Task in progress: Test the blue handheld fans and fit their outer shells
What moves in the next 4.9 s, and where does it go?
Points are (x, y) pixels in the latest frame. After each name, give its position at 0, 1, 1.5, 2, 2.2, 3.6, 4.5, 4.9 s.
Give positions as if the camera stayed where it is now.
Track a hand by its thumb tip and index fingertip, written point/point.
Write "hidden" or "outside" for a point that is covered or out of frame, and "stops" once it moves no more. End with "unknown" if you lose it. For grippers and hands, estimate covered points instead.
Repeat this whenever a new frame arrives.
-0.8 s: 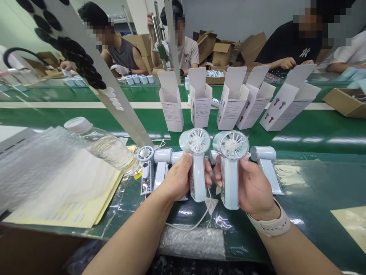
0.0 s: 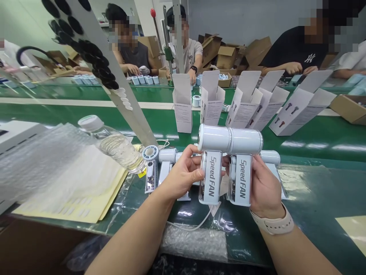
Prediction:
light blue handheld fan: (213, 163) (210, 178) (145, 188) (176, 163) (196, 165) hidden hidden hidden
light blue handheld fan: (243, 164) (244, 172) (268, 172) (297, 172) (241, 166) outside hidden hidden
light blue handheld fan: hidden hidden (202, 154) (202, 154) (202, 154) (202, 154) (197, 159) (197, 162)
light blue handheld fan: (273, 167) (273, 167) (273, 167) (273, 167) (273, 167) (273, 167) (213, 150) (208, 165)
left hand: (206, 173)/(206, 154) (216, 182)/(221, 165) (165, 179)/(183, 171) (196, 170)/(199, 145) (192, 161)/(208, 148) (208, 173)/(197, 148) (204, 156)/(203, 152) (187, 150)/(207, 158)
right hand: (247, 152)/(239, 144) (227, 181)/(236, 156) unknown

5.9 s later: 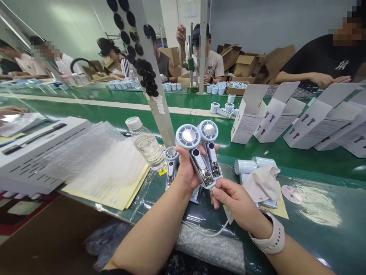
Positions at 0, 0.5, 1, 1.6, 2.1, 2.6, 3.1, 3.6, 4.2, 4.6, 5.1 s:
light blue handheld fan: (195, 154) (192, 153) (196, 155) (200, 153) (226, 182) (231, 184) (225, 178) (227, 183) (236, 205) (238, 198) (230, 178)
light blue handheld fan: (210, 147) (207, 148) (211, 146) (214, 148) (248, 185) (252, 183) (247, 186) (250, 193) (256, 218) (256, 213) (249, 160)
white wiping cloth: (262, 184) (262, 184) (262, 184) (256, 188) (262, 178) (255, 183) (257, 188) (285, 160) (267, 181) (267, 169) (273, 179)
white charging cable with tag: (226, 223) (229, 230) (225, 221) (229, 215) stops
left hand: (177, 142)/(203, 156) (174, 143)/(201, 154) (179, 153)/(207, 158) (184, 140)/(205, 152) (215, 162)/(235, 187) (218, 165)/(236, 191) (214, 159)/(231, 188) (222, 160)/(234, 193) (243, 180)/(249, 209) (239, 176)/(243, 205) (240, 192)/(246, 176)
right hand: (210, 187)/(215, 202) (216, 183)/(215, 196) (221, 174)/(222, 190) (253, 168)/(250, 169) (254, 162)/(251, 145) (249, 161)/(242, 154) (253, 167)/(247, 143) (287, 150)/(280, 154) (247, 187)/(237, 173) (258, 160)/(246, 165) (246, 175)/(236, 155)

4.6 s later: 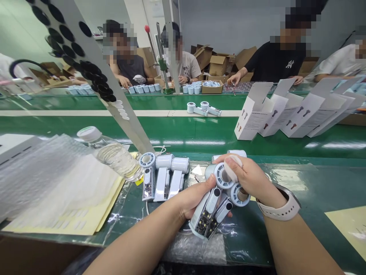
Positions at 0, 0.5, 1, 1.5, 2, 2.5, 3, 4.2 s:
light blue handheld fan: (213, 196) (199, 180) (188, 156) (181, 153) (183, 153) (181, 155) (186, 154) (197, 163)
light blue handheld fan: (228, 208) (217, 159) (223, 158) (215, 162) (218, 157) (217, 160) (218, 158) (222, 163)
left hand: (210, 175)/(218, 202) (205, 193)/(214, 175) (197, 167)/(196, 153) (193, 167)/(191, 150) (194, 167)/(193, 149) (190, 163)/(191, 151) (195, 161)/(193, 151) (190, 161)/(191, 156)
right hand: (227, 157)/(219, 163) (214, 174)/(208, 154) (217, 157)/(214, 158) (212, 174)/(207, 164) (213, 170)/(211, 162) (213, 164)/(210, 165) (215, 160)/(212, 162) (227, 154)/(216, 156)

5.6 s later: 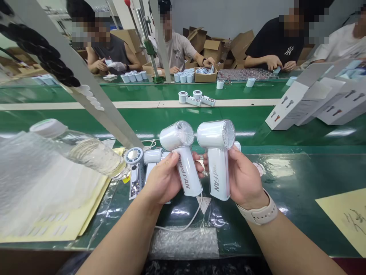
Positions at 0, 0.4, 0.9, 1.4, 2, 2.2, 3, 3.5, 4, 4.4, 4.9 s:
light blue handheld fan: (182, 155) (188, 161) (185, 190) (134, 176) (145, 166) (139, 171) (167, 164) (249, 199) (294, 182) (331, 169) (331, 169)
light blue handheld fan: (217, 156) (221, 159) (227, 179) (246, 182) (282, 187) (275, 168) (206, 172) (252, 164) (305, 160) (178, 158) (199, 173)
white wiping cloth: hidden hidden hidden (223, 166) (223, 166) (223, 166) (223, 166) (223, 166) (223, 166) (221, 178) (219, 162)
left hand: (182, 151)/(196, 155) (188, 163)/(196, 150) (191, 176)/(197, 166) (163, 181)/(168, 169) (168, 170)/(173, 158) (175, 176)/(178, 163) (160, 146)/(183, 157) (164, 153)/(194, 147) (191, 159)/(194, 156) (189, 183)/(181, 151) (200, 175)/(197, 176)
right hand: (226, 145)/(214, 143) (221, 144)/(216, 143) (205, 194)/(207, 153) unknown

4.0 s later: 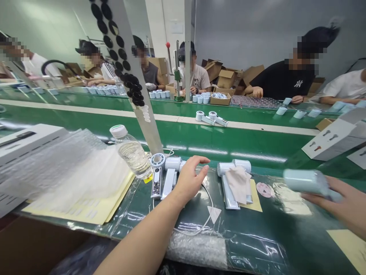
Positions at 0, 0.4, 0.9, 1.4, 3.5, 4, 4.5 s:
light blue handheld fan: (303, 203) (341, 196) stops
light blue handheld fan: (312, 184) (201, 160) (215, 176) (220, 173) (222, 180) (231, 184) (213, 177)
white wiping cloth: (238, 183) (237, 185) (234, 174) (232, 190) (243, 185) (246, 172) (249, 171)
left hand: (209, 168)/(211, 165) (212, 182)/(202, 160) (215, 182)/(214, 182) (221, 185)/(220, 173) (229, 190)/(215, 180) (227, 178)/(219, 182) (205, 179)/(214, 192)
right hand: (300, 186)/(303, 180) (229, 171)/(220, 170) (238, 164)/(236, 168) (241, 176)/(234, 182) (245, 182)/(231, 164) (237, 168)/(219, 165) (246, 161)/(242, 159)

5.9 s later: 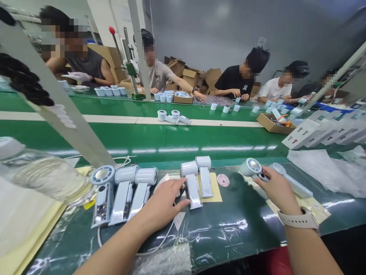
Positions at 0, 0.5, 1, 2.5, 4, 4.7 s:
light blue handheld fan: (257, 171) (277, 175) stops
light blue handheld fan: (192, 183) (192, 183) (153, 172) (110, 178) (119, 174) (175, 207)
light blue handheld fan: (205, 175) (205, 175) (160, 166) (117, 171) (127, 167) (182, 209)
white wiping cloth: (167, 181) (172, 188) hidden (184, 178) (184, 178) (189, 176)
white charging cable with tag: (172, 225) (172, 225) (172, 225) (164, 244) (172, 232) hidden
left hand: (187, 199)/(188, 179) (176, 184)/(178, 178) (160, 171)/(167, 164) (86, 171)/(133, 173) (98, 167)/(136, 169) (176, 181)/(184, 209)
right hand: (253, 175)/(254, 167) (196, 187)/(200, 181) (164, 187)/(167, 171) (147, 205)/(154, 216) (166, 189)/(169, 200) (184, 181)/(183, 175)

